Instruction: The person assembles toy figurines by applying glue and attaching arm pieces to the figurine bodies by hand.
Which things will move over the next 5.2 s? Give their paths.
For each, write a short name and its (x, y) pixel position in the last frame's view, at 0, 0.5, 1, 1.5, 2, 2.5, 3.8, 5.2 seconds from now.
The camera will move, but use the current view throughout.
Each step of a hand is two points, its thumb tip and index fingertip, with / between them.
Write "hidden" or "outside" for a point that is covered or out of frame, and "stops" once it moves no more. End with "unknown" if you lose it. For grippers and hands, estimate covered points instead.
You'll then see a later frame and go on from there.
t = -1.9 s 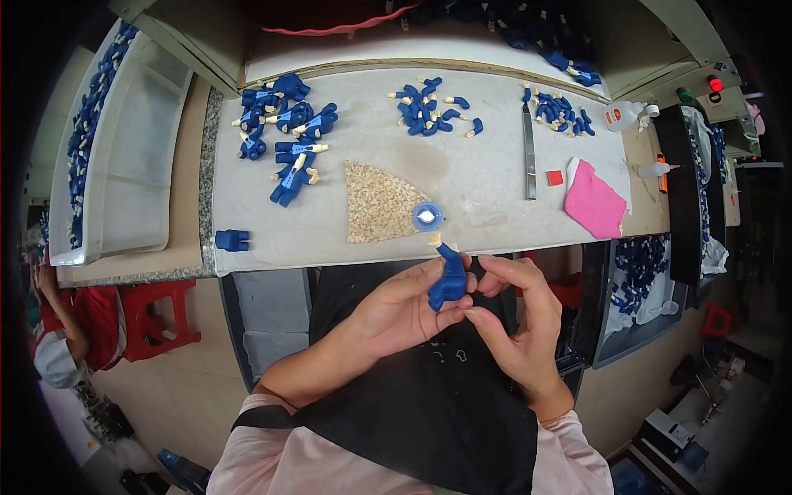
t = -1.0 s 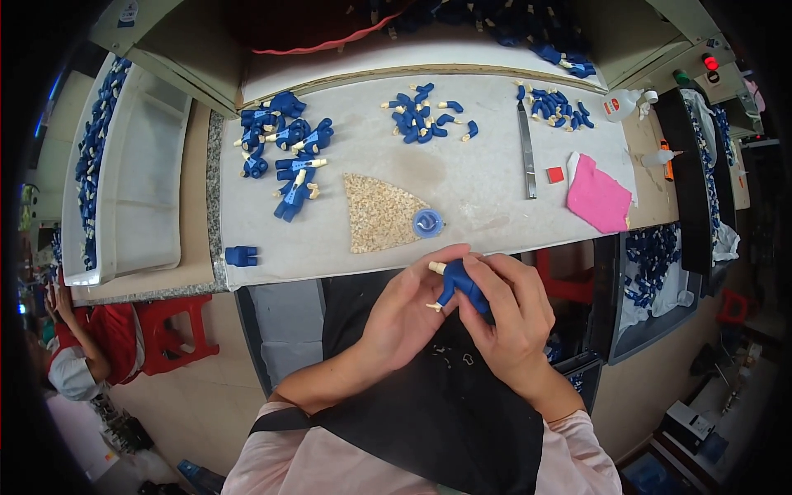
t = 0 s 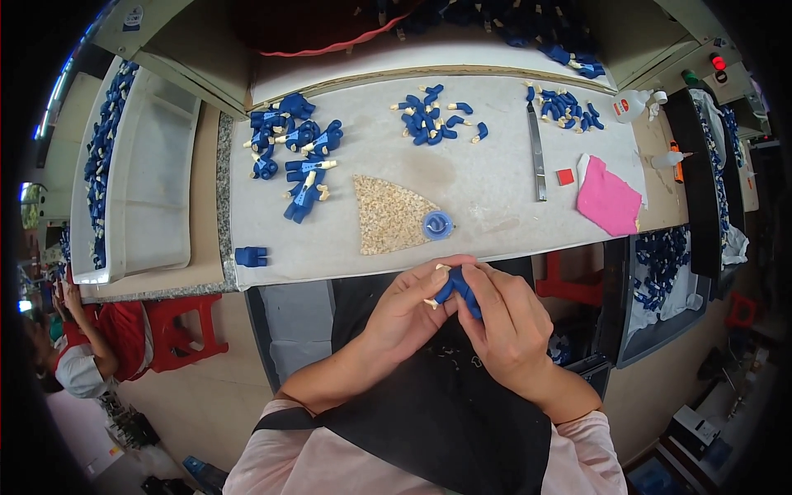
blue figurine with arms: (459, 286) (462, 301) (459, 286) (471, 300) (474, 296) (459, 286) (449, 299) (251, 207)
blue figurine body: (251, 256) (251, 256) (251, 256) (251, 256) (251, 256) (251, 256) (251, 256) (234, 263)
left hand: (436, 268)/(468, 260) (463, 262)/(494, 243) (463, 247)/(496, 228) (476, 255)/(505, 237) (448, 270)/(474, 256) (441, 275)/(468, 257) (429, 284)/(456, 267) (248, 279)/(241, 257)
right hand: (469, 295)/(472, 268) (479, 287)/(487, 261) (475, 270)/(488, 238) (484, 281)/(494, 252) (472, 290)/(478, 268) (475, 299)/(486, 274) (464, 304)/(468, 285) (516, 194)/(512, 179)

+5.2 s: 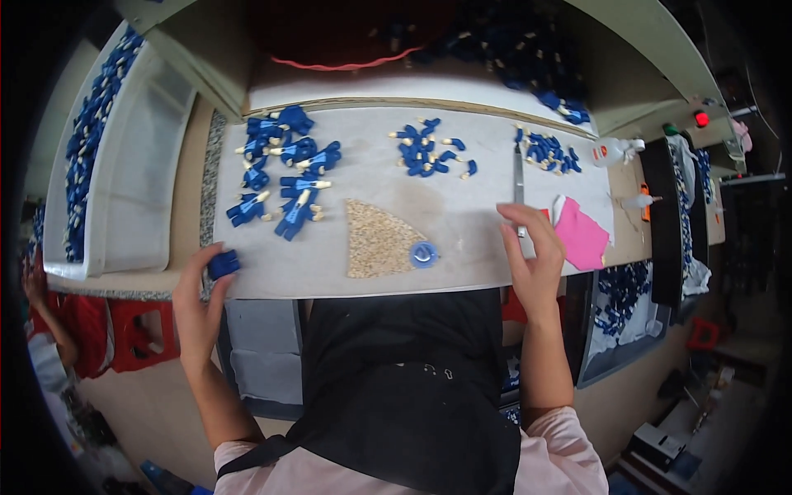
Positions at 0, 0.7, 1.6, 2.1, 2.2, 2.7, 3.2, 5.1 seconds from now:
blue figurine body: (223, 265) (324, 293) (357, 294) (353, 302) (358, 307) (386, 315) (390, 314) (308, 305)
small blue arm piece: (471, 167) (470, 172) (488, 237) (476, 245) (479, 246) (463, 258) (450, 253) (348, 298)
left hand: (234, 283)/(230, 259) (306, 291)/(328, 271) (331, 276)/(354, 233) (332, 283)/(345, 246) (334, 285)/(347, 248) (368, 309)/(387, 271) (381, 305)/(390, 266) (338, 308)/(335, 295)
right hand: (508, 227)/(506, 213) (463, 178)/(472, 171) (483, 247)/(483, 227) (477, 254)/(475, 239) (480, 255)/(479, 241) (469, 271)/(466, 257) (462, 260)/(457, 247) (497, 234)/(512, 216)

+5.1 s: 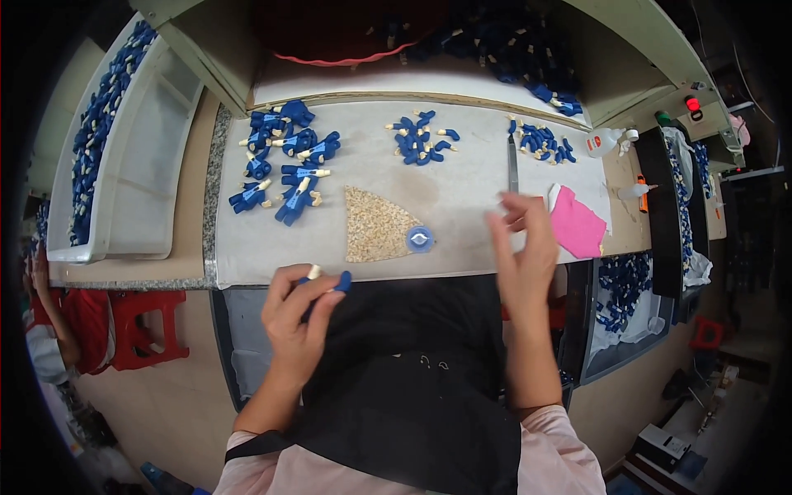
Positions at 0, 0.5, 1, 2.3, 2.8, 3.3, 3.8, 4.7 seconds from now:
blue figurine body: (304, 287) (232, 274) (237, 288) hidden hidden hidden hidden hidden
small blue arm piece: (344, 281) (261, 277) (274, 292) (594, 244) (595, 244) (594, 244) (596, 245) (588, 239)
flat metal file: (512, 167) (531, 169) (354, 272) (591, 270) stops
left hand: (335, 292)/(332, 279) (254, 284)/(245, 277) (267, 305)/(258, 292) (595, 241)/(590, 231) (595, 240)/(591, 232) (593, 239)/(589, 231) (597, 241)/(590, 231) (588, 233)/(583, 225)
right hand: (492, 219)/(506, 201) (545, 206)/(544, 176) (382, 307)/(373, 275) (575, 299)/(595, 277) stops

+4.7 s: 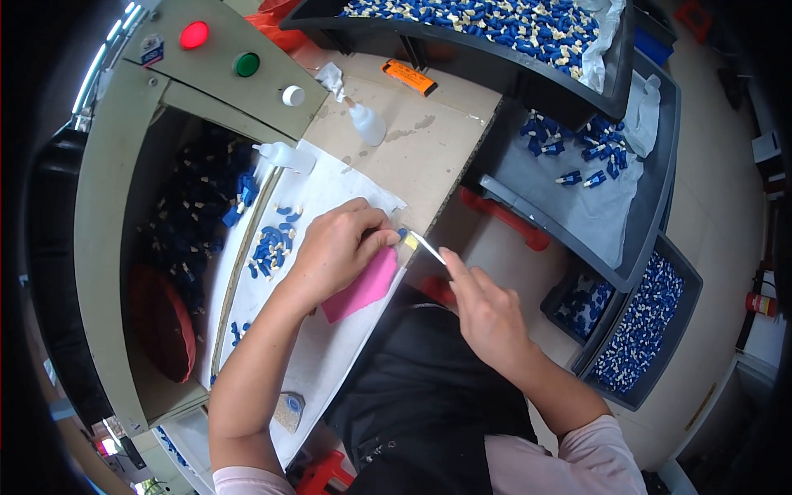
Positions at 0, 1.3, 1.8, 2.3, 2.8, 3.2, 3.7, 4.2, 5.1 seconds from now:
blue figurine body: hidden (285, 430) (291, 424) (305, 423) (288, 417) (299, 425) (289, 446) (308, 443) (311, 442)
small blue arm piece: (402, 233) (301, 415) (304, 407) (313, 401) (311, 399) (313, 418) (312, 382) (311, 383) (308, 395)
flat metal file: (432, 251) (365, 157) (363, 169) stops
left hand: (389, 237)/(379, 234) (301, 425)/(298, 419) (307, 417)/(302, 411) (318, 411)/(302, 405) (298, 411)/(282, 400) (310, 425)/(304, 416) (284, 455)/(271, 423) (301, 449)/(294, 422) (304, 449)/(305, 425)
right hand: (463, 291)/(451, 250) (414, 187)/(400, 172) (319, 344)/(310, 333) (318, 408)/(303, 398) (317, 407)/(310, 396) (325, 420)/(315, 414) (320, 386)/(312, 379) (317, 381)/(308, 380) (316, 389)/(305, 389)

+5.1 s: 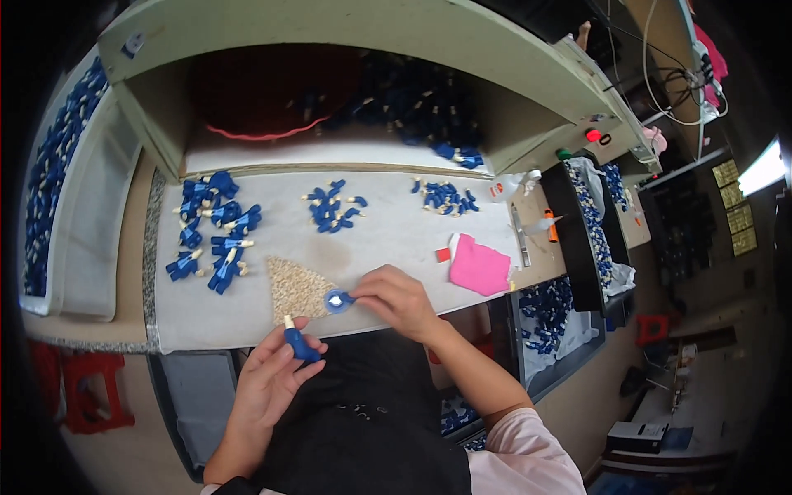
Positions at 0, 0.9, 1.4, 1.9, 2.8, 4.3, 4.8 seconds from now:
small blue arm piece: (346, 298) (644, 246) (670, 201) (698, 197) (594, 233) hidden (358, 293)
right hand: (361, 301)/(358, 292) (642, 251)/(641, 243) (675, 211)/(676, 197) (702, 211)/(702, 201) (605, 240)/(606, 229) unknown

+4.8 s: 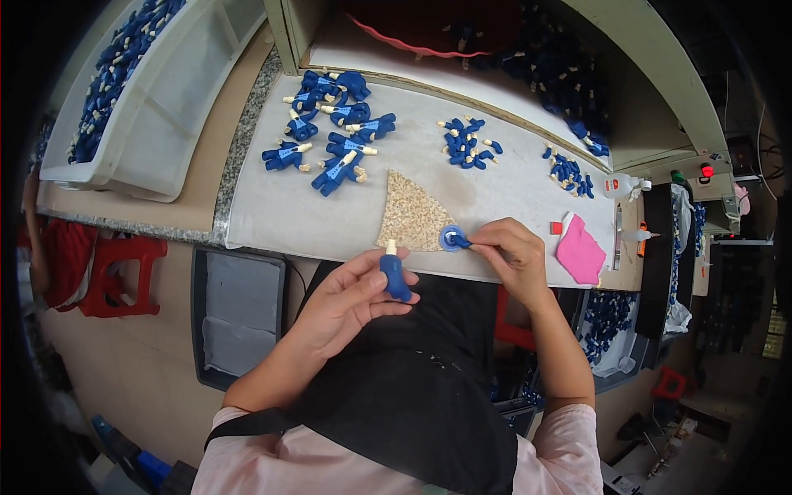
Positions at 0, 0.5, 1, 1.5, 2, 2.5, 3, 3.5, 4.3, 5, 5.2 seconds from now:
blue figurine body: (395, 276) (408, 281) (429, 287) (429, 289) (430, 290) (432, 295) (437, 300) (438, 303) (440, 303) (444, 278) (442, 270)
small blue arm piece: (460, 240) (477, 248) (456, 288) (445, 285) (443, 287) (444, 291) (447, 297) (448, 300) (449, 298) hidden hidden
left hand: (379, 273)/(402, 252) (388, 274)/(408, 263) (417, 290)/(425, 267) (424, 298)/(425, 275) (424, 298)/(424, 276) (425, 303)/(426, 282) (428, 308)/(432, 286) (430, 310)/(437, 285) (433, 304)/(440, 288) (435, 279)/(444, 264) (433, 275)/(442, 254)
right hand: (476, 248)/(475, 240) (489, 255)/(489, 247) (463, 298)/(470, 286) (453, 295)/(460, 283) (452, 296)/(459, 286) (453, 302)/(451, 288) (463, 306)/(456, 291) (464, 307)/(457, 296) (465, 305)/(455, 288) (465, 286)/(459, 278) (464, 279)/(458, 271)

